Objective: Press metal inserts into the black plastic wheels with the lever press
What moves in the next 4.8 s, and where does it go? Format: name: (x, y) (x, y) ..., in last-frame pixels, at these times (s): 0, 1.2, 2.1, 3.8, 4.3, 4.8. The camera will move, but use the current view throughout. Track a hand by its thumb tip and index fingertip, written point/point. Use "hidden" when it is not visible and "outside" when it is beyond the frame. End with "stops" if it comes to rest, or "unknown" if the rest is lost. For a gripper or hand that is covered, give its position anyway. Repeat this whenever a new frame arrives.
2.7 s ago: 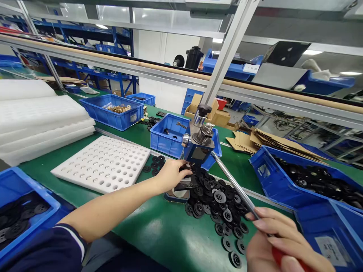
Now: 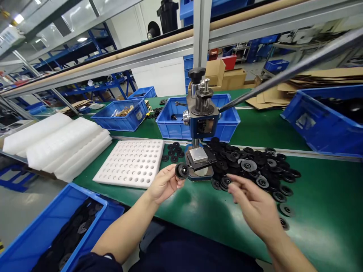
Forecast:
black wheel assembly with metal insert: (182, 172) (199, 200) (192, 152) hidden hidden hidden
left hand: (177, 168)/(180, 171) (195, 198)/(195, 193) (197, 154)/(191, 153) (173, 128)/(168, 124) (161, 170)/(160, 163) (159, 173)/(161, 161)

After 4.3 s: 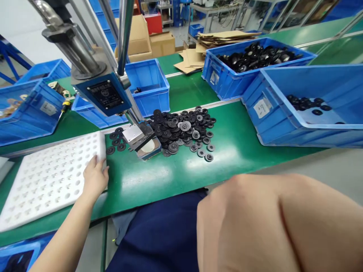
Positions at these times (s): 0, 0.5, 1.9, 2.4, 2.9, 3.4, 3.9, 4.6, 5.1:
metal shaft insert: hidden hidden hidden (69, 164) (105, 165) (166, 171) (163, 170) (155, 161) (155, 163)
flat black plastic disc: hidden hidden (181, 156) (181, 161) (182, 156) (170, 166) (165, 167) (155, 162) (156, 164)
black plastic wheel: hidden hidden hidden hidden hidden hidden hidden (184, 157) (177, 165)

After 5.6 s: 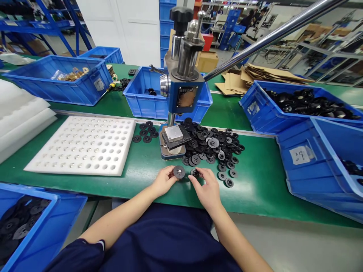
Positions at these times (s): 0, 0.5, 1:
black plastic wheel: (194, 173) (182, 178) (182, 180)
right hand: (190, 177)/(193, 170) (180, 182)/(181, 170) (181, 183)/(181, 172)

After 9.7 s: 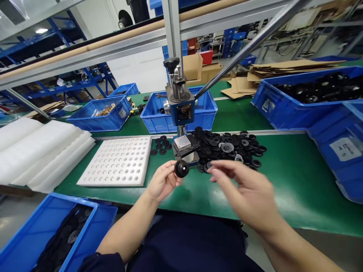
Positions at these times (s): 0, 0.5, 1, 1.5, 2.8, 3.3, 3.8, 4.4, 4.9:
metal shaft insert: (183, 168) (191, 181) (192, 183) hidden hidden hidden hidden hidden hidden
flat black plastic disc: (180, 168) (188, 181) (189, 182) (158, 130) hidden hidden hidden hidden hidden
black plastic wheel: (182, 168) (190, 181) (191, 183) (160, 130) hidden hidden hidden hidden hidden
metal shaft insert: hidden hidden hidden hidden hidden hidden (163, 164) (196, 186) (195, 186)
flat black plastic disc: hidden hidden hidden hidden hidden hidden (212, 172) (205, 179) (198, 180)
left hand: (175, 163)/(179, 166) (184, 177)/(188, 181) (184, 177)/(187, 186) (154, 129)/(154, 135) (138, 140)/(139, 140) unknown
right hand: (221, 176)/(216, 163) (199, 182)/(195, 186) (203, 182)/(198, 186) (211, 178)/(210, 181) (208, 180)/(211, 182) (215, 179)/(215, 169) (215, 178)/(210, 170) (206, 179)/(204, 180) (206, 190)/(198, 182)

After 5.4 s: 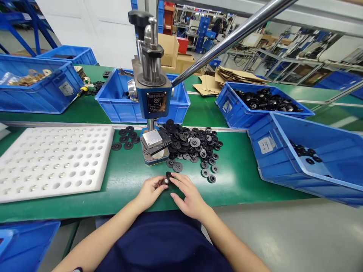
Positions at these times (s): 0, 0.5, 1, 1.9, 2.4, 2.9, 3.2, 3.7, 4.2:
metal shaft insert: (164, 181) (167, 184) (164, 174) (161, 176) hidden hidden hidden (160, 183) (138, 150)
flat black plastic disc: (169, 177) (172, 181) (164, 174) (161, 177) (162, 181) (162, 183) (162, 183) (164, 180) (149, 154)
black plastic wheel: hidden hidden hidden (181, 177) (164, 182) (164, 184) (164, 184) (166, 181) (151, 155)
left hand: (167, 185)/(168, 180) (166, 185)/(171, 181) (164, 180)/(165, 176) (165, 182)/(165, 181) (166, 184)/(167, 181) (166, 184)/(168, 183) (165, 184)/(168, 184) (166, 184)/(167, 182) (145, 154)/(140, 149)
right hand: (174, 193)/(168, 178) (176, 194)/(170, 182) (188, 172)/(187, 163) (177, 180)/(183, 172) (164, 187)/(165, 176) (162, 187)/(163, 179) (161, 188)/(163, 178) (163, 184)/(165, 174) (184, 166)/(182, 157)

